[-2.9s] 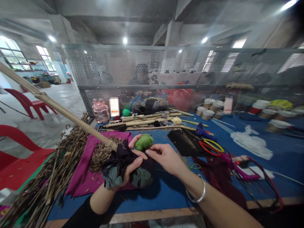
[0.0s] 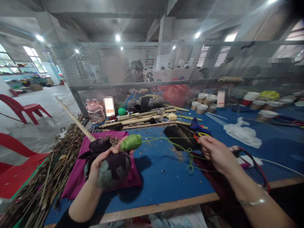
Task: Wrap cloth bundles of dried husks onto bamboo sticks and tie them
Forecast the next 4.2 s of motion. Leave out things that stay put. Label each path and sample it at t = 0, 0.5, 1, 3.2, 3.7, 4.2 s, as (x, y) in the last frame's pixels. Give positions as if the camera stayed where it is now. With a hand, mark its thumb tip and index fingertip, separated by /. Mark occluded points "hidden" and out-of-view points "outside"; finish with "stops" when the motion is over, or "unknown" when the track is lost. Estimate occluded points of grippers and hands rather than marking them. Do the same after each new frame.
dark camouflage cloth bundle on a bamboo stick: (107, 162) (103, 161) (116, 168) (99, 164) (116, 162) hidden
light green yarn ball: (131, 142) (125, 141) (141, 151) (125, 144) (136, 148) (145, 105)
left hand: (110, 150)/(114, 153) (108, 149)/(112, 151) (123, 158)/(129, 162) (105, 154)/(110, 156) (126, 151)/(131, 155) unknown

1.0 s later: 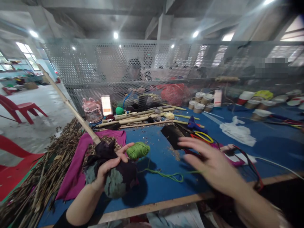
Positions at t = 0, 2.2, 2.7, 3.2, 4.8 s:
dark camouflage cloth bundle on a bamboo stick: (112, 168) (95, 165) (112, 162) hidden (97, 203)
light green yarn ball: (138, 151) (122, 143) (133, 146) (143, 104) (145, 107)
left hand: (119, 158)/(125, 162) (101, 153)/(106, 156) (123, 151)/(127, 154) unknown

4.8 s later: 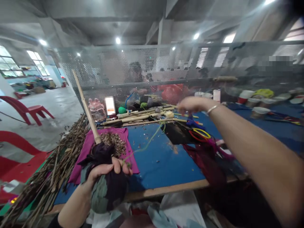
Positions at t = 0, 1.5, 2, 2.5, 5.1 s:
dark camouflage cloth bundle on a bamboo stick: (105, 174) hidden (107, 167) (112, 166) hidden
right hand: (172, 98)/(179, 102) (174, 108)/(175, 113) (197, 94)/(203, 93) (151, 142)/(154, 150) (137, 137)/(137, 143)

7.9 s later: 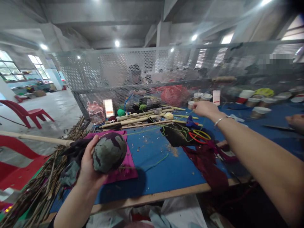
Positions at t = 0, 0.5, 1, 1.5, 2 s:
dark camouflage cloth bundle on a bamboo stick: (96, 154) (110, 156) (123, 159) (125, 150) (121, 145)

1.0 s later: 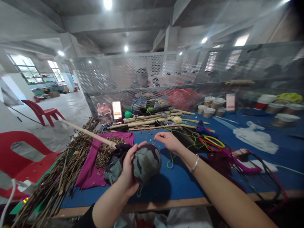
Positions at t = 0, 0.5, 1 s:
dark camouflage cloth bundle on a bamboo stick: (132, 161) (133, 152) (129, 147)
left hand: (137, 144)/(146, 142) (136, 135)/(144, 132) (131, 133)/(141, 130)
right hand: (154, 136)/(154, 141) (162, 130)/(162, 127) (145, 173)/(141, 180)

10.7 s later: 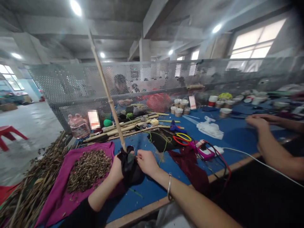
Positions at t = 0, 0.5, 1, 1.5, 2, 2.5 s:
dark camouflage cloth bundle on a bamboo stick: hidden (136, 158) (136, 158) (134, 160) (132, 163) (124, 167)
right hand: (138, 157)/(142, 161) (141, 158)/(139, 159) (136, 158)/(141, 160) (133, 160)/(140, 158) (132, 158)/(135, 160) (127, 160)/(128, 163)

